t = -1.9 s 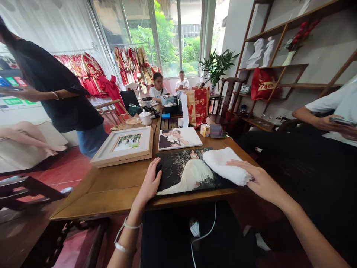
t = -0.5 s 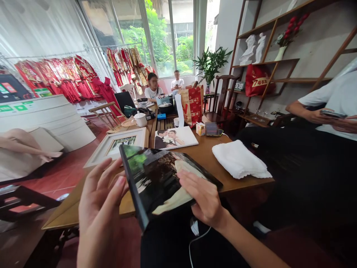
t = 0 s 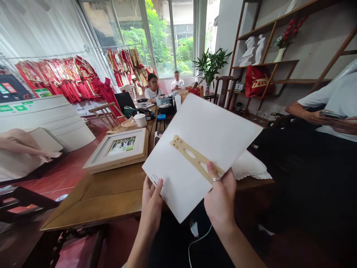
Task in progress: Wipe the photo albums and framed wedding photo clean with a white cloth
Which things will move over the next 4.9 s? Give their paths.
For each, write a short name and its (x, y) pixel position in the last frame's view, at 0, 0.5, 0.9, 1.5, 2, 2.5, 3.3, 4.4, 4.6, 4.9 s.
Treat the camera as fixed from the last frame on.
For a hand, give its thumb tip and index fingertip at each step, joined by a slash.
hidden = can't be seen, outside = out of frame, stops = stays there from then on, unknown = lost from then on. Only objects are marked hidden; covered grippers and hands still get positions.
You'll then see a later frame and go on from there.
white cloth: (249, 165) (249, 165) (249, 165) (249, 165) (249, 165) (249, 165) (231, 158) (248, 153) (231, 155) (205, 163)
dark wedding photo board with white back and stand: (198, 153) (182, 176) (184, 179) (184, 173) (185, 173) stops
left hand: (163, 179)/(154, 170) (153, 173)/(150, 170) (158, 175)/(156, 173) (160, 195)/(147, 167) (163, 202)/(146, 166) (165, 200)/(151, 168) (160, 177)/(158, 165) stops
right hand: (212, 162)/(217, 148) (214, 174)/(214, 165) (218, 178)/(222, 173) (213, 175)/(218, 170) (210, 181)/(218, 170) (209, 187)/(217, 170) (226, 171)/(228, 157) (248, 163)/(254, 157) (233, 164)/(236, 160) (215, 172)/(209, 164)

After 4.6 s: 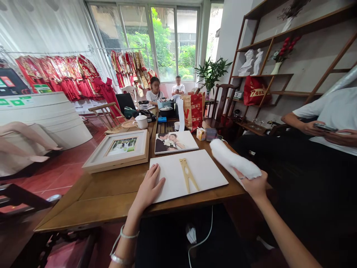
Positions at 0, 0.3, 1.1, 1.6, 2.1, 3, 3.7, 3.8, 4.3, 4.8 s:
white cloth: (233, 159) (209, 166) (209, 171) (212, 164) (205, 160) (202, 155) (201, 155) (202, 151) (208, 178) (199, 164)
right hand: (234, 168)/(237, 165) (217, 176)/(211, 168) (220, 190)/(198, 173) (213, 175)/(200, 162) (211, 172)/(194, 159) (207, 167)/(193, 156) (205, 167)/(192, 155) (203, 160)/(193, 150) (216, 196)/(195, 178) (202, 178)/(186, 165)

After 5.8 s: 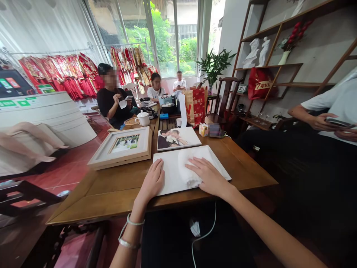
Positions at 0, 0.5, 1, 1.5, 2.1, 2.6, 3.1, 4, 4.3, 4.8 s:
white cloth: (198, 166) (184, 160) (185, 168) (174, 154) (181, 189) (190, 162) (190, 177) (197, 157) (206, 181) (196, 159)
right hand: (203, 182)/(186, 166) (184, 174)/(173, 163) (189, 183)/(174, 171) (176, 161)/(166, 159) (174, 207)/(165, 192) (190, 172)/(179, 161) (197, 194)/(177, 180) (200, 167)/(185, 157) (219, 199)/(192, 182) (196, 169)/(184, 158)

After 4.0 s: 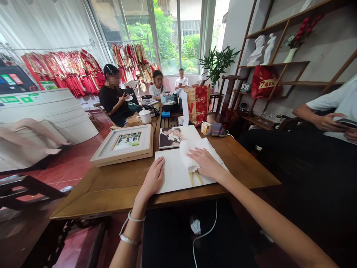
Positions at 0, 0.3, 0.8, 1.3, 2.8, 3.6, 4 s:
white cloth: (200, 156) (209, 179) (198, 158) (199, 155) (222, 171) (220, 158) (224, 163)
right hand: (202, 166)/(187, 155) (222, 198)/(195, 180) (198, 167)/(186, 156) (202, 166)/(188, 156) (234, 190)/(209, 173) (225, 172)/(208, 158) (231, 179)/(211, 163)

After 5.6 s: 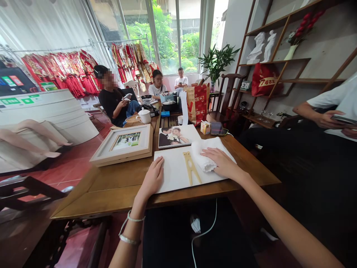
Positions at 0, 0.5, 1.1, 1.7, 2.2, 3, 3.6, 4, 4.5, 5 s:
white cloth: (212, 154) (216, 167) (209, 155) (217, 171) (212, 161) (216, 170) (211, 164) (205, 157) stops
right hand: (217, 168)/(200, 156) (225, 186)/(201, 169) (212, 170)/(197, 157) (227, 190)/(202, 171) (215, 176)/(199, 161) (222, 189)/(201, 170) (212, 180)/(196, 163) (201, 166)/(190, 155) (200, 166)/(189, 156) (201, 166)/(188, 158)

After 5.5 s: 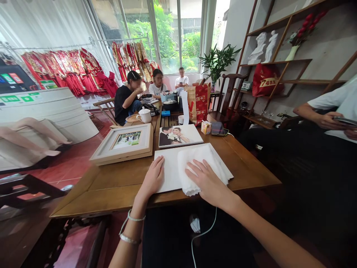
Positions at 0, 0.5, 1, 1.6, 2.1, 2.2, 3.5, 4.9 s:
white cloth: (202, 168) (198, 164) (199, 170) (199, 173) (197, 169) (197, 168) (188, 174) (193, 191)
right hand: (204, 184)/(186, 172) (199, 178)/(183, 165) (201, 190)/(184, 173) (201, 193)/(184, 176) unknown

